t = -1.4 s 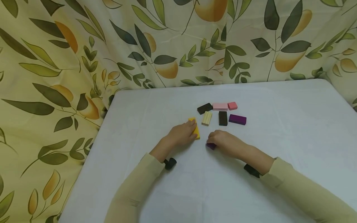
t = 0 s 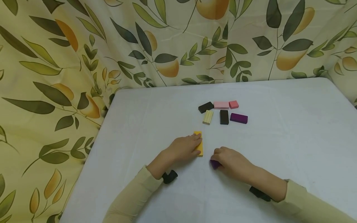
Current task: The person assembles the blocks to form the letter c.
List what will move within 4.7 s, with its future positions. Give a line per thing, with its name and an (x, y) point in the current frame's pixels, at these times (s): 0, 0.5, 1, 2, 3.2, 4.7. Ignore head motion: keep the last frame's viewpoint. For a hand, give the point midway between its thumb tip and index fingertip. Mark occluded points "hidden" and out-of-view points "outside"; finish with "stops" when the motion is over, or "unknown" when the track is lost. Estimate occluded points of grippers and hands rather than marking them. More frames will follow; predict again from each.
glossy violet block: (215, 164) (214, 166) (209, 166) (205, 166) stops
right hand: (221, 164) (218, 167) (212, 168) (207, 165) (207, 160) (217, 116)

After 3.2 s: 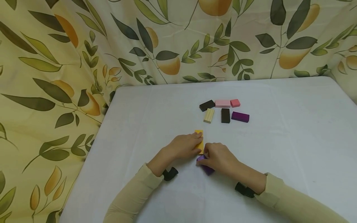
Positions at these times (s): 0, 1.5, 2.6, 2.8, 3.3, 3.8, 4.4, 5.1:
cream wooden block: (209, 115) (209, 116) (205, 122) (205, 122) (202, 124) (201, 125) (201, 125) (202, 123)
right hand: (208, 159) (219, 114) (211, 121) (211, 122) (208, 125) (206, 127) (206, 127) (220, 114)

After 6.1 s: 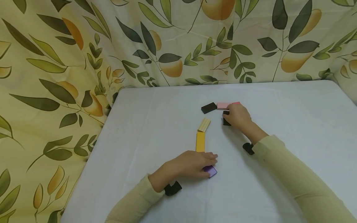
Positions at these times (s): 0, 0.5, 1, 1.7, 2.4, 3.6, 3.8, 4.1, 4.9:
black block: (226, 118) (226, 118) (226, 120) (226, 124) (226, 129) (227, 138) (227, 139) (228, 140) (229, 145)
right hand: (232, 115) (230, 116) (231, 118) (230, 122) (230, 126) (230, 134) (230, 136) (231, 137) (232, 141)

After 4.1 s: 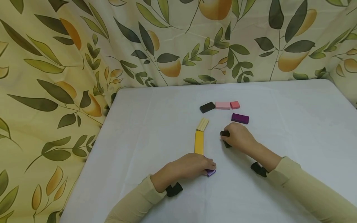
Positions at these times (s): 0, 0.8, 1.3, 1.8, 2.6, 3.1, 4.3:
black block: (226, 139) (227, 143) (228, 147) (228, 151) (228, 158) (228, 163) (226, 173)
right hand: (229, 136) (230, 140) (230, 143) (231, 147) (231, 155) (230, 161) (227, 172)

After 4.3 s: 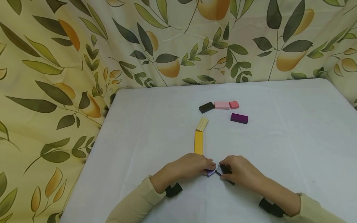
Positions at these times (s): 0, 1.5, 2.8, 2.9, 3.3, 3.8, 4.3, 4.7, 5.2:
black block: (226, 173) (223, 178) stops
right hand: (226, 172) (224, 178) (224, 177) (224, 177) (224, 178) (224, 177) (227, 156) (230, 146) (232, 135)

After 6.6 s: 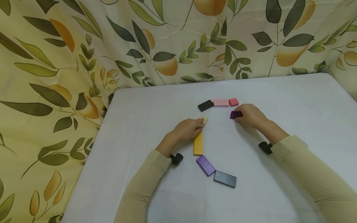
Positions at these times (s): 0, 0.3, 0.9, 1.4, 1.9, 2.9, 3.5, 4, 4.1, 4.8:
dark purple block: (237, 115) (237, 114) (229, 115) (227, 115) (223, 115) (218, 115) (216, 114) (213, 113) (213, 113) (211, 114)
right hand: (241, 117) (240, 117) (232, 117) (230, 117) (226, 116) (222, 116) (220, 115) (218, 115) stops

